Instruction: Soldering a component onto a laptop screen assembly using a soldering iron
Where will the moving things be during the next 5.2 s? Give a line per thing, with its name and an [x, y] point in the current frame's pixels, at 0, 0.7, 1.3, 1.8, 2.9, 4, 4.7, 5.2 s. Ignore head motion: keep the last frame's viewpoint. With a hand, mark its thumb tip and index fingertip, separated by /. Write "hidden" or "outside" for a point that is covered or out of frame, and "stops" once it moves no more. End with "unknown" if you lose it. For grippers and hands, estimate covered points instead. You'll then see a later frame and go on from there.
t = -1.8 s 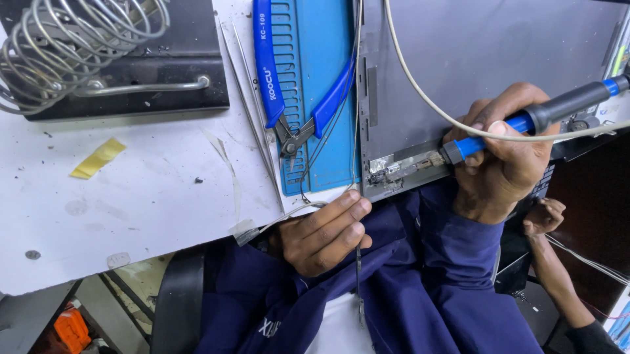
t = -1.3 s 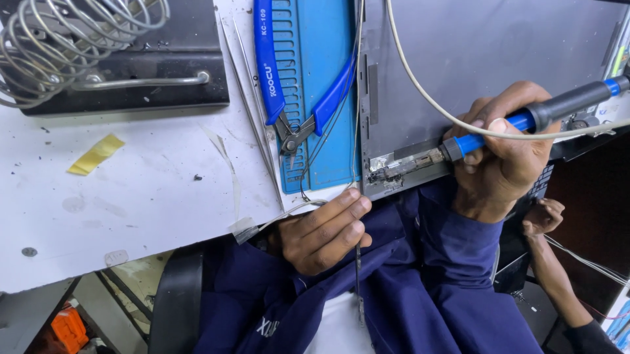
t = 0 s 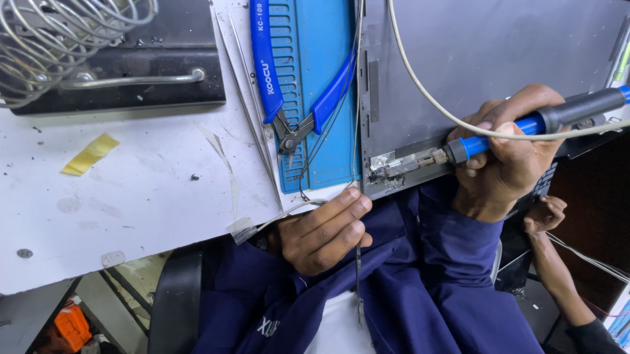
blue and grey soldering iron: [528, 125] [534, 150] [527, 138] [531, 143] [547, 192] [497, 211] [541, 221] [574, 186]
black plastic strip: [358, 262] [358, 262] [358, 263] [358, 264] [359, 266] [359, 267] [354, 289] [311, 337]
left hand: [372, 238]/[359, 229] [371, 237]/[360, 227] [371, 241]/[358, 231] [371, 239]/[360, 229] [371, 239]/[361, 230] [371, 242]/[360, 232] [380, 267]/[366, 251] [356, 324]/[333, 291]
right hand: [499, 124]/[496, 126] [504, 154]/[497, 148] [495, 140]/[495, 139] [499, 141]/[497, 141] [540, 197]/[529, 178] [472, 205]/[472, 200] [513, 221]/[516, 210] [554, 183]/[551, 175]

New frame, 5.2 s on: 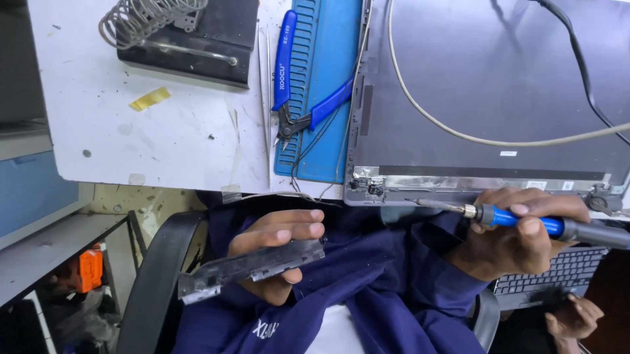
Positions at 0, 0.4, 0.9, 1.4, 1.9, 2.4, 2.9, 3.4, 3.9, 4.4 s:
blue and grey soldering iron: [543, 226] [512, 221] [517, 241] [492, 257] [470, 257] [460, 259] [457, 263] stops
black plastic strip: [254, 266] [259, 260] [298, 234] [308, 214] [334, 203] [336, 203] [335, 201] [334, 207] stops
left hand: [296, 277]/[283, 235] [303, 226]/[315, 248] [335, 233]/[313, 216] [340, 233]/[324, 208] [343, 220]/[345, 200] [342, 219]/[344, 199] [342, 215]/[344, 201] [337, 216]/[349, 206] [335, 217]/[347, 213] [337, 216]/[349, 212]
right hand: [522, 218]/[525, 213] [484, 221]/[499, 207] [499, 234]/[498, 219] [471, 246]/[478, 237] [451, 243]/[454, 240] [440, 247]/[448, 241] [438, 253]/[447, 245] stops

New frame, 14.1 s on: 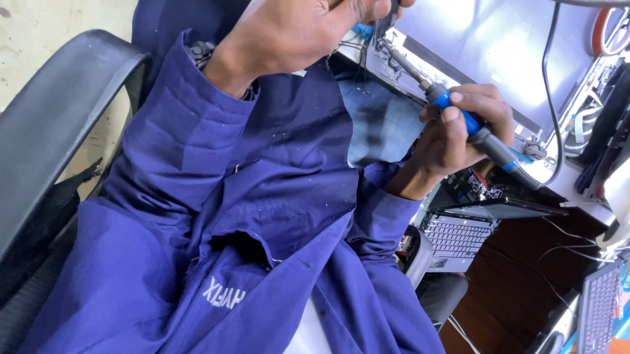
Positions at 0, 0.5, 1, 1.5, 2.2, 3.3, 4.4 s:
blue and grey soldering iron: [469, 123] [467, 124] [484, 118] [490, 99] [481, 100] [498, 67] [505, 55]
right hand: [453, 106]/[454, 105] [451, 110]/[451, 108] [472, 108]/[471, 101] [476, 83]/[468, 89] [468, 90]/[461, 93] [484, 52]/[484, 68] [490, 36]/[489, 55]

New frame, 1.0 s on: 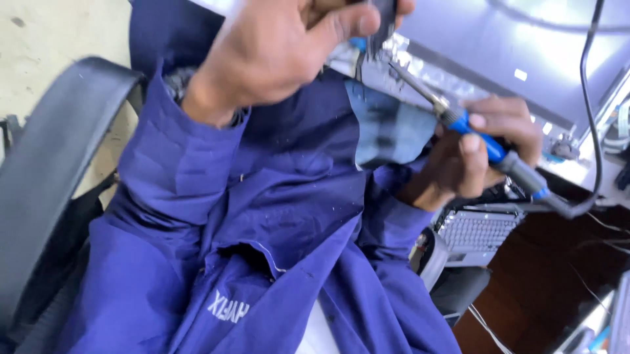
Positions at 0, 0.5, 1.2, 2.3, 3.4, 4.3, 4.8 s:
blue and grey soldering iron: [488, 146] [497, 121] [488, 121] [507, 87] [514, 75] [503, 94] [501, 105]
black plastic strip: [382, 20] outside outside outside outside outside outside
left hand: [387, 8]/[402, 6] outside outside outside outside outside outside
right hand: [474, 135]/[475, 124] [481, 103]/[474, 107] [473, 111]/[467, 110] [490, 71]/[493, 84] [497, 54]/[498, 71] [487, 74]/[496, 88] [479, 87]/[486, 92]

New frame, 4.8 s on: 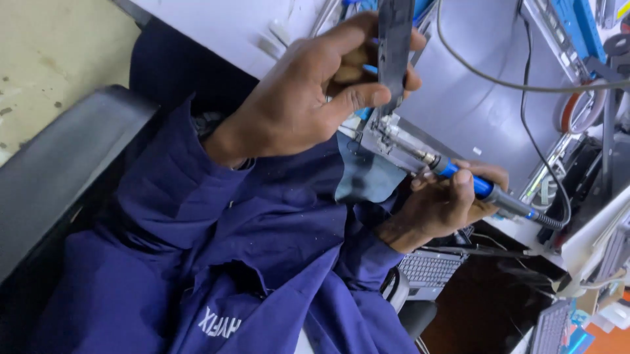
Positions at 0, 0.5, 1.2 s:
black plastic strip: [394, 44] [382, 95] [378, 108]
left hand: [394, 96]/[418, 43] [381, 105]/[401, 94] [379, 105]/[401, 96]
right hand: [464, 170]/[467, 172] [456, 172]/[456, 174] [456, 173]/[455, 179]

